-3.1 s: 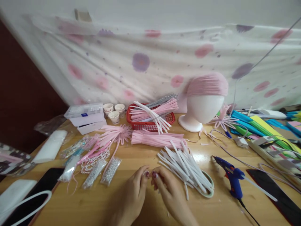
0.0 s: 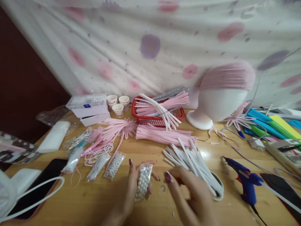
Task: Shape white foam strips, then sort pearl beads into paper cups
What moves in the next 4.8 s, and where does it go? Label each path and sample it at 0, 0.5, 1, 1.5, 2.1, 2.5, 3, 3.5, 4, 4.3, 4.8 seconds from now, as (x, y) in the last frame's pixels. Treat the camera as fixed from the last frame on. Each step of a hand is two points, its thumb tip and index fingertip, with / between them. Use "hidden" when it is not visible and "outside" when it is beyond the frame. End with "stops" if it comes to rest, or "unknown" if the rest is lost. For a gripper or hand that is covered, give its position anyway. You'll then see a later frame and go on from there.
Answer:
clear bag of large white pearls: (143, 181) (150, 170) (148, 175) (151, 177) (153, 180) (156, 172) (147, 165) (144, 167) (144, 169) (144, 163) (143, 164)
left hand: (131, 158)/(153, 163) (144, 166)/(149, 155) (150, 170)/(142, 152) (152, 176)/(142, 151) (153, 180)/(149, 157) (155, 177)/(155, 158) (143, 166)/(147, 155) (134, 159)/(147, 152) (144, 174)/(139, 155) (145, 168)/(136, 148) (143, 168)/(133, 148)

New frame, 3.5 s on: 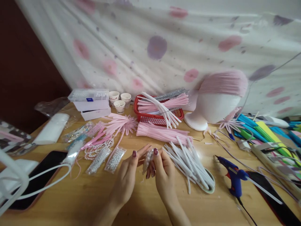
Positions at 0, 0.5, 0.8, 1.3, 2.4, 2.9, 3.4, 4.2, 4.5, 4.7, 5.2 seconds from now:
clear bag of large white pearls: (148, 160) (151, 161) (152, 154) (155, 155) (151, 158) (161, 150) (166, 148) (167, 143) (167, 153) (160, 181) (158, 199)
left hand: (140, 152)/(150, 147) (151, 165)/(145, 148) (152, 159)/(144, 140) (153, 158)/(143, 140) (145, 147)/(162, 155) (140, 155)/(147, 138) (147, 154)/(140, 143) (150, 157)/(145, 154) (143, 152)/(145, 156) (138, 171)/(145, 174) (144, 180)/(149, 187)
right hand: (156, 151)/(152, 165) (167, 147)/(165, 161) (179, 142)/(171, 153) (167, 160)/(173, 159) (165, 142)/(169, 133) (166, 148)/(163, 128) (171, 145)/(166, 126) (172, 142)/(168, 126) (166, 156)/(165, 145) (169, 172)/(153, 183) (147, 170)/(144, 182)

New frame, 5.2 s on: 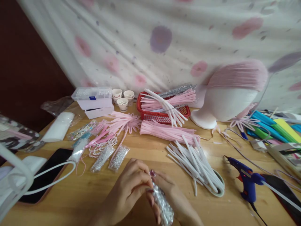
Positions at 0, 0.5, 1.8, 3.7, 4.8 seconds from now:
clear bag of large white pearls: (162, 204) (157, 169) (159, 172) (171, 164) (171, 164)
paper cup of small beads: (128, 95) (128, 95) hidden (133, 84) (154, 171)
empty white paper cup: (129, 99) (129, 99) hidden (134, 94) (157, 179)
left hand: (148, 182)/(152, 189) (152, 171)/(149, 174) (157, 163)/(148, 177) (135, 93)/(133, 83) (160, 200)/(170, 162)
right hand: (150, 171)/(148, 183) (162, 158)/(156, 163) (169, 156)/(153, 165) unknown

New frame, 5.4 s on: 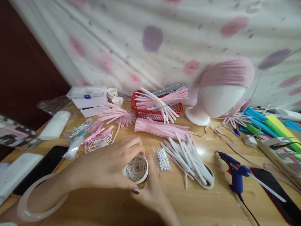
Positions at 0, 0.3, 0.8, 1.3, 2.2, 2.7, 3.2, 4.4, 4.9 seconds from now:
clear bag of large white pearls: (162, 159) (162, 159) (162, 159) (162, 159) (162, 159) (162, 159) (162, 159) (152, 159) (155, 167)
paper cup of small beads: (136, 169) (141, 183) (131, 181) (124, 173) (137, 174) (123, 81) (127, 97) (125, 99) (125, 99)
empty white paper cup: (140, 178) (144, 190) hidden hidden (177, 168) hidden hidden (136, 156) (135, 153)
left hand: (134, 188)/(141, 162) (142, 202)/(146, 177) (134, 161)/(135, 171) (123, 149)/(125, 154) (140, 191)/(147, 163) (127, 87)/(123, 77) (133, 95)/(131, 92) (141, 162)/(144, 154) (142, 182)/(148, 167)
right hand: (127, 187)/(135, 163) (126, 201)/(136, 169) (126, 197)/(131, 168) (125, 192)/(134, 159) (163, 171)/(176, 157) unknown

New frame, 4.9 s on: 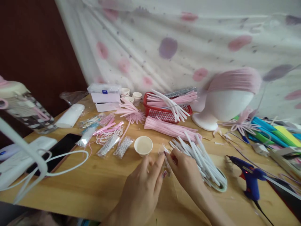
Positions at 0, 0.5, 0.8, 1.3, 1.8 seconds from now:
clear bag of large white pearls: (167, 163) (170, 176) (169, 179) (165, 180) (165, 181)
left hand: (158, 170)/(163, 157) (155, 173)/(164, 165) (157, 173)/(168, 170) (155, 166)/(163, 154) (137, 160)/(142, 155)
right hand: (167, 152)/(172, 163) (173, 173)/(177, 187) (172, 184)/(170, 192) (168, 170)/(167, 155) (170, 163)/(170, 166)

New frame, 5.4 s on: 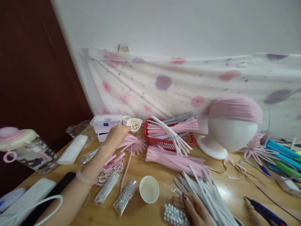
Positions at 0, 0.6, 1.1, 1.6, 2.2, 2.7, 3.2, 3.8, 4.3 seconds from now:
clear bag of large white pearls: (176, 214) (176, 214) (176, 214) (176, 214) (176, 214) outside outside (204, 215) (198, 209)
paper cup of large pearls: (134, 126) (177, 196) (177, 184) (162, 171) stops
left hand: (130, 133)/(131, 131) (162, 197)/(161, 196) (159, 184)/(165, 190) (154, 171)/(154, 178) (177, 225)/(188, 223) (189, 222)/outside (193, 217)/outside outside/(189, 225) (178, 193)/(188, 191)

